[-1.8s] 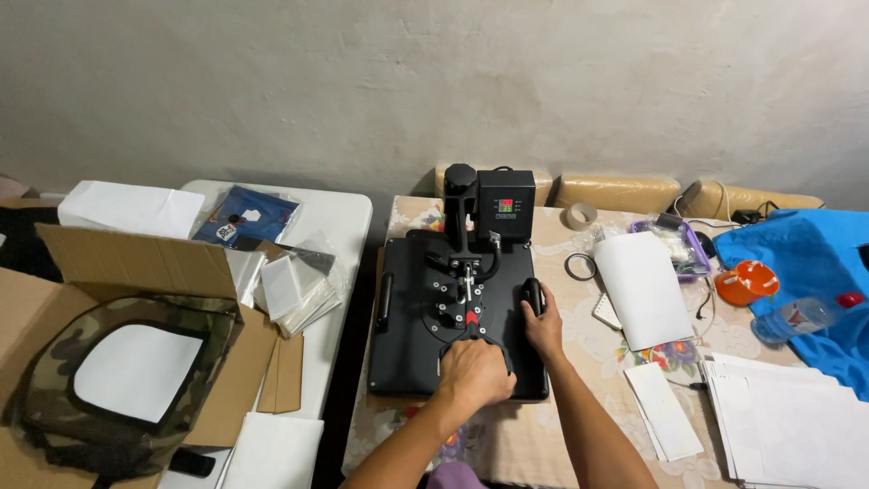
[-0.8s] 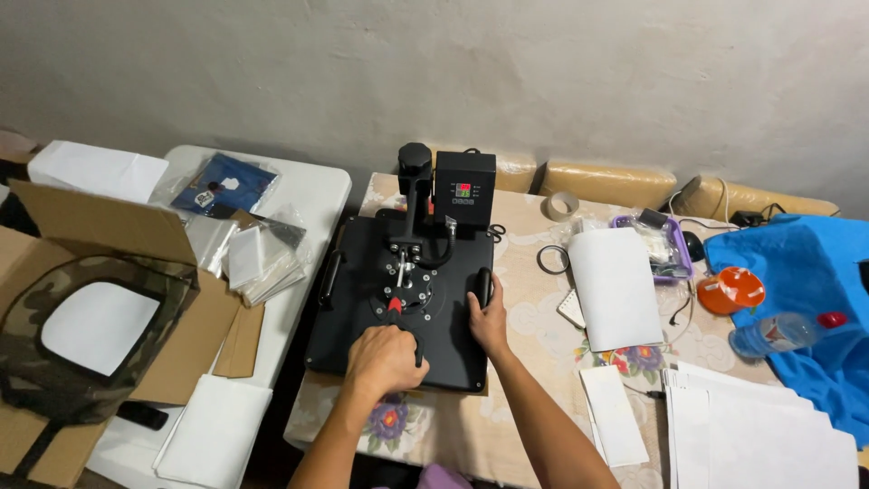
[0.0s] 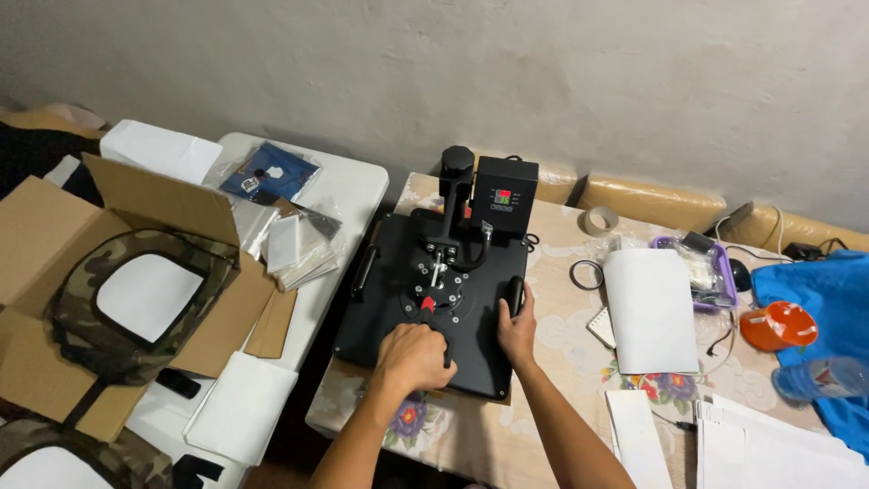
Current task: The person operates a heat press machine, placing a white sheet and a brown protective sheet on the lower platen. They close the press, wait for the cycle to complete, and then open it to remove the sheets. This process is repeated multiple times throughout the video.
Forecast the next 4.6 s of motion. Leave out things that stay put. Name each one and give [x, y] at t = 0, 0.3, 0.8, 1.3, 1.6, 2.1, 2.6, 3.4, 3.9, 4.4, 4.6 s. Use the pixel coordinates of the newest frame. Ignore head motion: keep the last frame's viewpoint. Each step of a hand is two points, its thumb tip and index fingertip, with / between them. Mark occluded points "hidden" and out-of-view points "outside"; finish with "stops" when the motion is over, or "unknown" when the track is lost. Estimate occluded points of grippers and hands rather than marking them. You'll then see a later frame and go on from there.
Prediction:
left hand: [446, 359]/[435, 364] [441, 366]/[428, 366] [439, 377]/[426, 371] [442, 375]/[427, 371] [451, 370]/[431, 367] stops

